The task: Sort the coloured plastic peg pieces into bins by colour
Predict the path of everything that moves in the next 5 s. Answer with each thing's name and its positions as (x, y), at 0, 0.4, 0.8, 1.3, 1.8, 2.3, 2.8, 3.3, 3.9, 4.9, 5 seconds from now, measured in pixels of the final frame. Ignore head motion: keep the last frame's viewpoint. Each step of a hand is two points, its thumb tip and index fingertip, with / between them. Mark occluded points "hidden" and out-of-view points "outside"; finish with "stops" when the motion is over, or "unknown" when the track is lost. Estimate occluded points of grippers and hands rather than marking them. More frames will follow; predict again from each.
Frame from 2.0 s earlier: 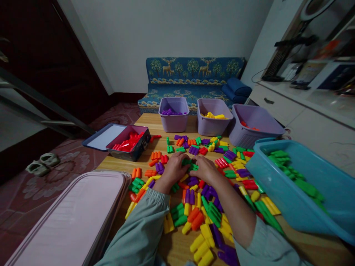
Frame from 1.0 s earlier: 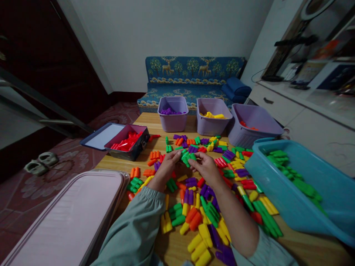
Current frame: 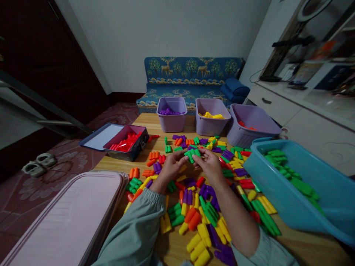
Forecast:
bunch of green peg pieces: (192, 154) (194, 156) (214, 145) (294, 150) hidden hidden hidden hidden hidden hidden hidden
bunch of red peg pieces: hidden hidden hidden hidden hidden (211, 161) (189, 162) (191, 159) (188, 157) (183, 158) (182, 156)
left hand: (190, 156)/(191, 152) (189, 155)/(189, 151) (187, 154)/(187, 152) (186, 156)/(186, 153) (175, 155)/(177, 152) (173, 166)/(170, 154) (185, 171)/(187, 157) (184, 164)/(184, 162) (182, 151)/(182, 154) (182, 153)/(184, 156) (180, 152)/(181, 154)
right hand: (193, 155)/(195, 152) (190, 159)/(191, 156) (213, 143)/(215, 146) (295, 153)/(299, 146) (240, 140)/(237, 140) (211, 166)/(209, 157) (195, 168)/(193, 158) (198, 162)/(196, 160) (190, 158)/(191, 151) (188, 159)/(188, 155) (189, 160)/(188, 156)

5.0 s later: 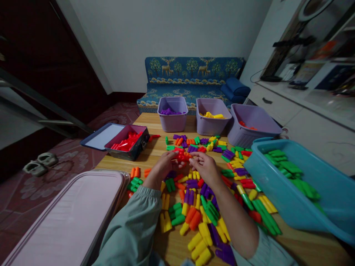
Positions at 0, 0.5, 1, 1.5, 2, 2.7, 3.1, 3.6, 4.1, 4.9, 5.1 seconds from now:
bunch of red peg pieces: (183, 156) (141, 141) (127, 143) hidden hidden hidden hidden hidden hidden hidden hidden
pile of mixed coloured peg pieces: (202, 191) (202, 191) (202, 191) (202, 191) (202, 191) (200, 189) (199, 187) (204, 172) (204, 171) (208, 172) (208, 172)
left hand: (181, 152)/(182, 153) (141, 140)/(143, 137) (123, 140)/(121, 142) unknown
right hand: (190, 159)/(189, 155) (191, 161)/(191, 157) (191, 161)/(190, 158) (191, 161)/(190, 158) (220, 157)/(225, 148) (213, 156)/(219, 149) (194, 218)/(186, 191) (190, 200)/(185, 187) (163, 214)/(162, 208) (150, 190)/(150, 186) unknown

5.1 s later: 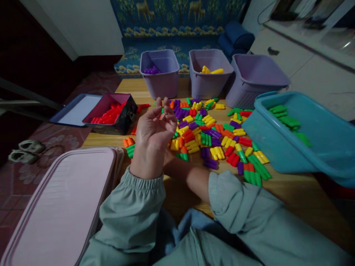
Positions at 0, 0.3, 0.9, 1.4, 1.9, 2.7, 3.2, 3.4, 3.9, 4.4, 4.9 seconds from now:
pile of mixed coloured peg pieces: (206, 135) (207, 134) (208, 132) (201, 133) (199, 134) (198, 138) (197, 137) (195, 137) (190, 135) (186, 132) (186, 132)
left hand: (164, 108)/(165, 93) (166, 109)/(166, 92) (156, 104)/(158, 97) (186, 125)/(186, 118) (191, 135)/(190, 124) (190, 134)/(190, 125) (187, 132)/(188, 123) (184, 133)/(182, 121) (185, 135)/(181, 123) (180, 130)/(180, 123) (171, 122)/(171, 117)

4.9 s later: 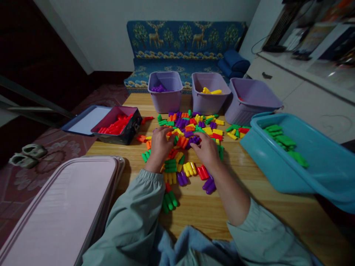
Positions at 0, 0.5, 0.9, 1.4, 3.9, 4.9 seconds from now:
bunch of purple peg pieces: (195, 140) (193, 142) (193, 142) (192, 144) (177, 138) (183, 138)
left hand: (173, 135)/(173, 130) (163, 139)/(163, 132) (167, 147)/(168, 136) (165, 145)/(166, 138) (180, 128)/(183, 136) (188, 133)/(188, 128)
right hand: (192, 143)/(193, 134) (187, 145)/(191, 140) (188, 146)/(190, 135) (189, 145)/(189, 140) (184, 151)/(179, 148) (186, 141)/(185, 134)

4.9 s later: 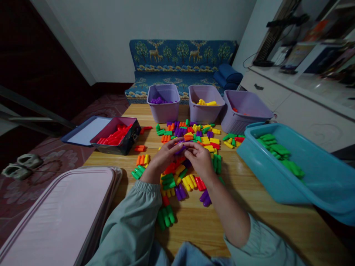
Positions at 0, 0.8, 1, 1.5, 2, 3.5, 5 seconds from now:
bunch of purple peg pieces: (180, 149) (179, 149) (180, 150) (170, 144) (160, 146) (155, 99) hidden
left hand: (184, 144)/(185, 139) (180, 152)/(181, 143) (180, 156)/(185, 146) (176, 146)/(176, 142) (161, 136)/(162, 135) (166, 102)/(165, 100) (163, 162)/(172, 154)
right hand: (183, 151)/(182, 145) (188, 155)/(182, 143) (188, 158)/(179, 144) (186, 157)/(182, 143) (186, 154)/(185, 144) (184, 156)/(183, 146) (188, 148)/(188, 145)

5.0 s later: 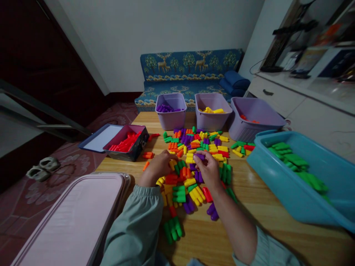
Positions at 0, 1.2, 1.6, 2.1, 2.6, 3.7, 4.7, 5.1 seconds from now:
small green peg piece: hidden (176, 153) (172, 151) (182, 156) (196, 155) hidden hidden hidden
wide green peg piece: (226, 174) (226, 174) (226, 174) (226, 174) (226, 174) hidden (198, 157) (192, 156)
left hand: (170, 170)/(179, 161) (194, 158)/(188, 155) (190, 157)/(182, 154) (189, 166)/(192, 158) (195, 166)/(187, 169) (177, 167)/(179, 162) (183, 156)/(180, 153) (194, 157)/(190, 154)
right hand: (195, 156)/(195, 153) (190, 161)/(193, 155) (194, 160)/(197, 155) (187, 161)/(186, 150) (191, 157)/(192, 158) unknown

